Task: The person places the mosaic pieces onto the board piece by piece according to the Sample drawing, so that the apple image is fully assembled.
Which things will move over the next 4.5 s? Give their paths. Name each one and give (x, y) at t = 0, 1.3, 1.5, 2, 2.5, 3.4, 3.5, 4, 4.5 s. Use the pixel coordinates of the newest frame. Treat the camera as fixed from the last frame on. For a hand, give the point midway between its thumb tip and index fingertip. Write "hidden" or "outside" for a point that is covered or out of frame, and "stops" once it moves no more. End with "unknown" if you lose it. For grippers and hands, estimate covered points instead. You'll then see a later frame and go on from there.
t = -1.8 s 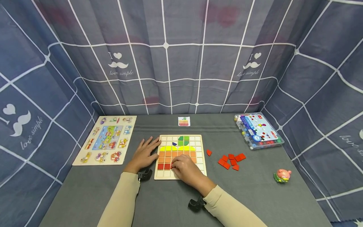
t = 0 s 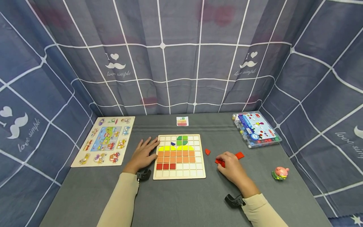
red square mosaic piece: (218, 161) (179, 166) stops
red square mosaic piece: (223, 165) (223, 165) (223, 165) (223, 165) (222, 165) (190, 166) (188, 166) stops
right hand: (217, 164) (178, 170) (183, 168) (221, 168) (220, 169) (187, 169) (185, 170) (183, 170) (212, 158)

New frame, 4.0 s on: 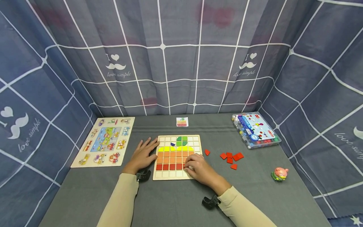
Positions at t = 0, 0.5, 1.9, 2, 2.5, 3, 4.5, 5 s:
red square mosaic piece: (223, 156) hidden (193, 165) stops
red quarter-circle mosaic piece: (207, 153) (207, 153) (207, 153) (207, 153) (207, 153) (206, 152) (180, 162) (159, 174)
right hand: (183, 170) (212, 159) (192, 169) (191, 170) (192, 168) (204, 159) (179, 166) (158, 178)

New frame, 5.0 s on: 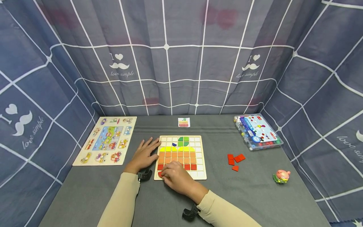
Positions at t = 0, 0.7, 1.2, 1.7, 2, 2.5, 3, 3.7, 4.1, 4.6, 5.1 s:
red square mosaic piece: (230, 156) (230, 156) (230, 156) (230, 156) (230, 156) (230, 156) (230, 156) (230, 156) (228, 156) (209, 156) (172, 172)
right hand: (159, 178) (158, 178) (167, 177) (177, 178) (160, 180) (159, 178) (172, 173) (226, 158) (228, 158) (207, 158) (170, 175)

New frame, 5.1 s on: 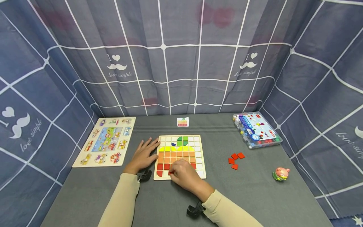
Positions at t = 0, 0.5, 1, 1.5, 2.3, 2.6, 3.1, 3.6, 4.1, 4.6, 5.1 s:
red square mosaic piece: (235, 156) (235, 156) (235, 156) (234, 156) (230, 155) (217, 154) (186, 166) (172, 174) stops
right hand: (169, 175) (163, 178) (202, 161) (233, 158) (228, 155) (213, 155) (183, 168) (168, 177) (170, 176) (216, 156) (240, 160)

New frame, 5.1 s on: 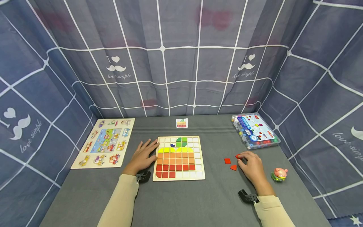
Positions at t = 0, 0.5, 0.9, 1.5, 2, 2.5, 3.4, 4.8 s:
red square mosaic piece: (238, 156) (225, 156) (195, 164) (179, 174) stops
red square mosaic piece: (227, 161) (227, 161) (227, 161) (227, 161) (227, 161) (227, 161) (200, 169) (186, 174)
right hand: (238, 160) (226, 159) (194, 167) (177, 179) (209, 162) (225, 164) (197, 172) (209, 168)

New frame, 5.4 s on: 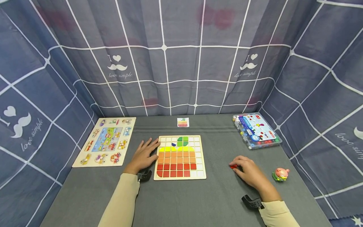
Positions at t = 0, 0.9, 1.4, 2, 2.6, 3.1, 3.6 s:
red quarter-circle mosaic piece: (233, 166) (205, 167) (195, 171) (194, 174) stops
right hand: (231, 169) (200, 169) (191, 174) (193, 175) (192, 180) (191, 177) (191, 177)

